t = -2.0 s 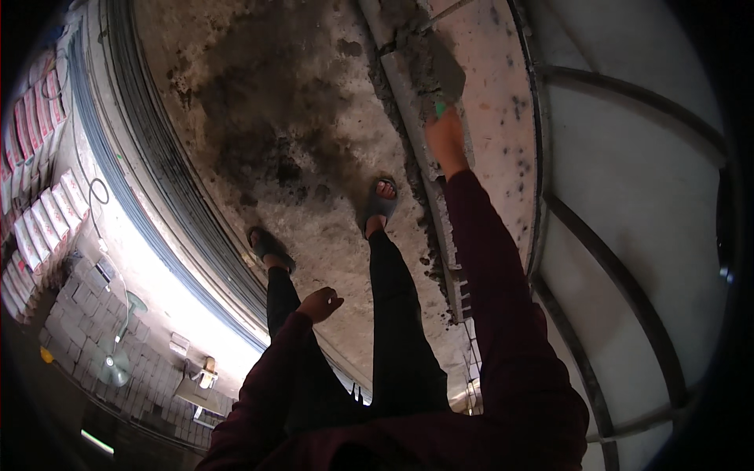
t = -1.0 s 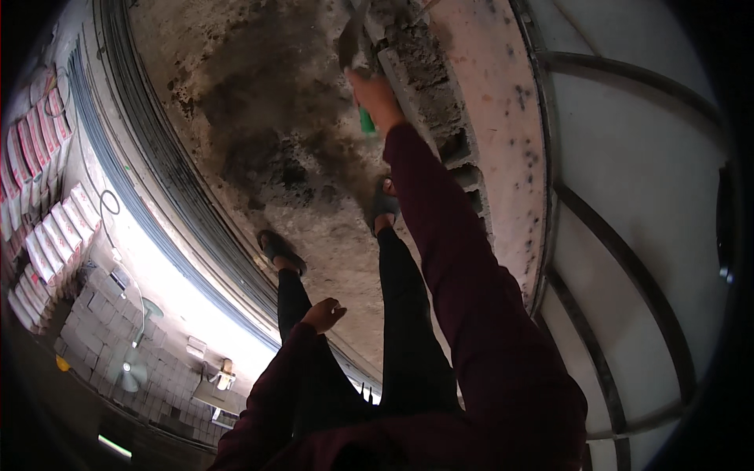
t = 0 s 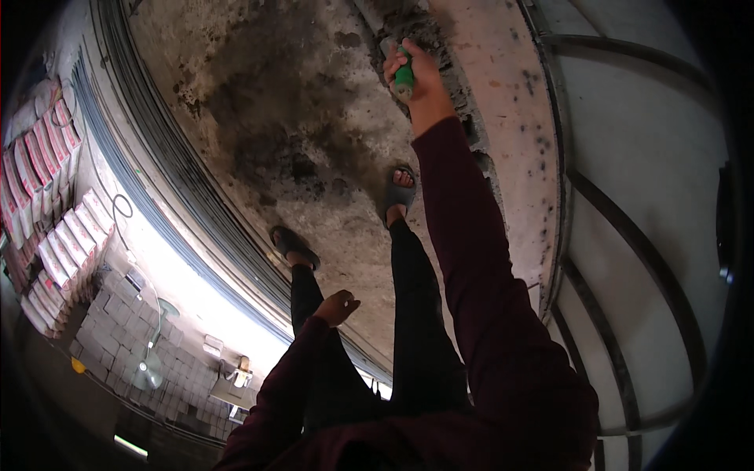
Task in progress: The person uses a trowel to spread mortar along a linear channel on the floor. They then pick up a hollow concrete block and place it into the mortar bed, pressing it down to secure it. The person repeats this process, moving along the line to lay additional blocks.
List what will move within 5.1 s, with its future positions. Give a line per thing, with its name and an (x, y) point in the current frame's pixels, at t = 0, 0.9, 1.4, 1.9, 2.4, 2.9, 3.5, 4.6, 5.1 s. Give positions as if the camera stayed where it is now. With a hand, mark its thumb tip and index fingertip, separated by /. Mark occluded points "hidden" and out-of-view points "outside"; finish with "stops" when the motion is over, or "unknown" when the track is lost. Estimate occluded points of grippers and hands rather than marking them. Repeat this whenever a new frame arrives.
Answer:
metal trowel with green handle: (396, 54) (399, 135) (413, 155) (446, 193) (403, 222) (347, 223) (338, 298) hidden hidden
left hand: (358, 303)/(352, 302) (355, 310)/(348, 308) (345, 306)/(336, 305) (376, 237)/(366, 227) (483, 137)/(495, 127) (491, 168)/(502, 160) (449, 120)/(450, 90) (468, 124)/(469, 112) (469, 124)/(469, 111)
right hand: (405, 40)/(392, 46) (401, 127)/(393, 135) (409, 153)/(403, 159) (435, 189)/(429, 194) (365, 256)/(362, 250) (314, 258)/(318, 250) (318, 259)/(317, 254) (338, 259)/(333, 268) (338, 256)/(332, 269)

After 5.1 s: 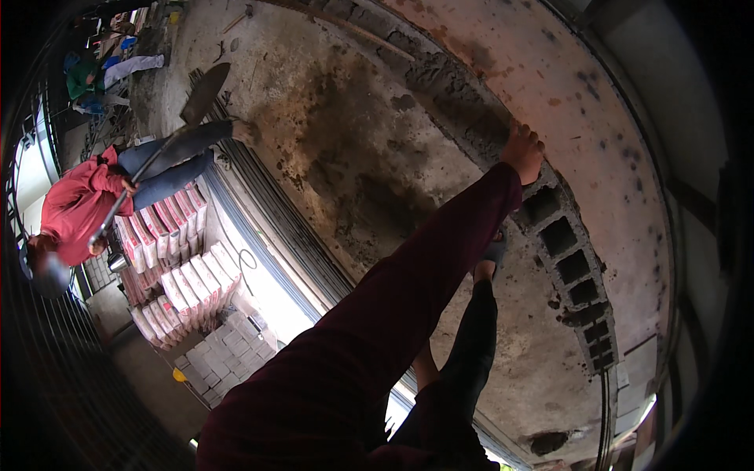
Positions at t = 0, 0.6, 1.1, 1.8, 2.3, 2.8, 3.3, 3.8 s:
metal trowel with green handle: hidden hidden (398, 347) (395, 293) (394, 279) (386, 272) (417, 264) (426, 252)
left hand: (537, 158)/(535, 143) (498, 158)/(486, 125) (464, 158)/(435, 139) (475, 147)/(446, 136) (462, 143)/(454, 137) (463, 137)/(458, 135) (436, 187)/(432, 181) (389, 278)/(382, 263)
right hand: (401, 312)/(398, 324) (392, 319)/(392, 315) (391, 322)/(392, 325) (386, 319)/(393, 315) (389, 312)/(396, 307) (379, 305)/(388, 304) (407, 295)/(416, 290) (424, 311)/(433, 305)

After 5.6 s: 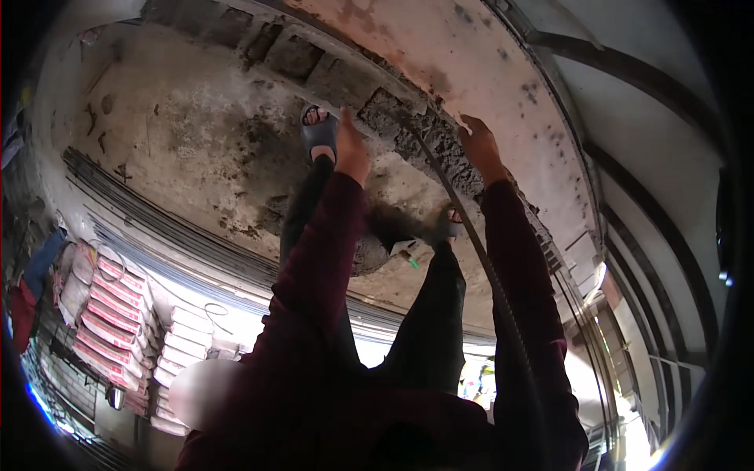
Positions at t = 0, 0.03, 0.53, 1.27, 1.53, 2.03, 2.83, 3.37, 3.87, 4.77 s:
left hand: (347, 108)/(347, 115) (346, 109)/(346, 117) (339, 102)/(329, 113) (341, 99)/(331, 113) (338, 100)/(329, 116) (340, 99)/(333, 112) (345, 100)/(334, 111) (329, 122)/(344, 118) (272, 84)/(278, 84) (267, 73)/(265, 73)
right hand: (463, 129)/(465, 118) (460, 128)/(462, 116) (444, 135)/(452, 119) (450, 137)/(455, 120) (449, 137)/(456, 118) (447, 136)/(451, 128) (447, 138)/(450, 133) (453, 133)/(459, 122) (412, 84)/(416, 77) (407, 82)/(410, 78)

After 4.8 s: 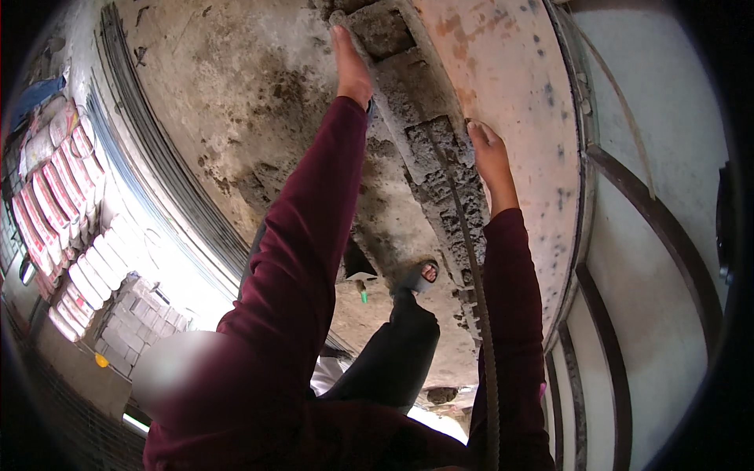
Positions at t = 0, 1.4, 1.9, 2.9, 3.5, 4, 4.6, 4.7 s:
right hand: (470, 124)/(471, 121) (448, 94)/(457, 98) (426, 80)/(427, 85) (502, 158)/(493, 159) (464, 254)/(456, 261) (412, 6)/(412, 17) outside outside

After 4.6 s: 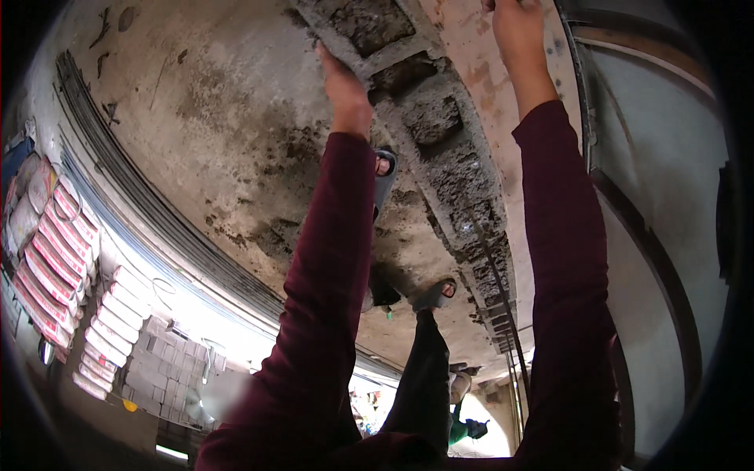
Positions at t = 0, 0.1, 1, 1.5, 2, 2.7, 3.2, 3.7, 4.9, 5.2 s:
left hand: (319, 47)/(329, 45) (318, 49)/(326, 45) (325, 48)/(345, 37) (324, 55)/(345, 55) (349, 83)/(354, 92) (381, 303)/(368, 274) (371, 382)/(366, 363) (350, 426)/(346, 412) (354, 421)/(350, 419) (350, 418)/(342, 415)
right hand: outside outside (397, 19)/(405, 30) (405, 161)/(412, 177) (392, 230)/(398, 239) (459, 345)/(467, 339) (486, 383)/(487, 375) (484, 402)/(477, 397) (468, 406)/(471, 398) (446, 414)/(450, 412)

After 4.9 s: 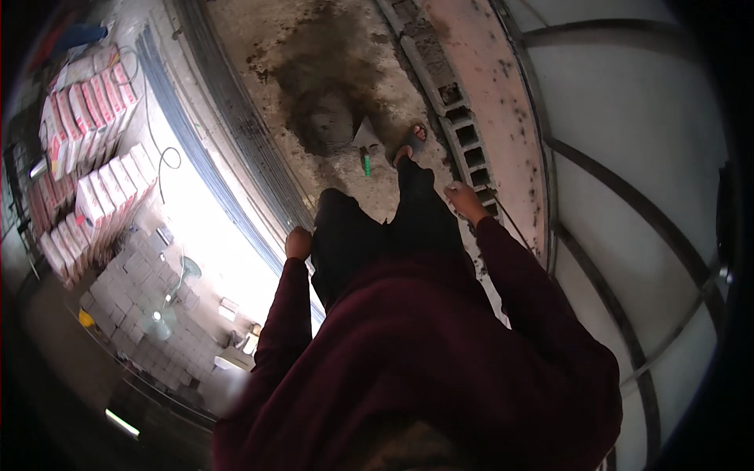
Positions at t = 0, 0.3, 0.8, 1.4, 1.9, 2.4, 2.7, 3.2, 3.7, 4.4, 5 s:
metal trowel with green handle: (365, 140) (365, 140) (365, 140) (369, 137) (357, 167) (352, 148) (357, 151) (358, 143) (350, 150) (361, 147) (361, 147)
left hand: (309, 230)/(305, 234) (305, 216)/(297, 220) (310, 225)/(308, 216) (316, 229)/(305, 213) (321, 230)/(311, 219) (317, 227)/(305, 213) (315, 221)/(306, 210) (332, 229)/(325, 225) (380, 252)/(380, 243) (402, 225)/(400, 211) (477, 208)/(478, 191)
right hand: (445, 189)/(448, 191) (419, 194)/(425, 205) (345, 198)/(346, 193) (365, 156)/(375, 155) (356, 170)/(361, 171) (350, 158)/(354, 161) (355, 164)/(361, 166) (357, 165)/(362, 156) (347, 180)/(349, 183) (456, 238)/(453, 237) (489, 241)/(488, 244)

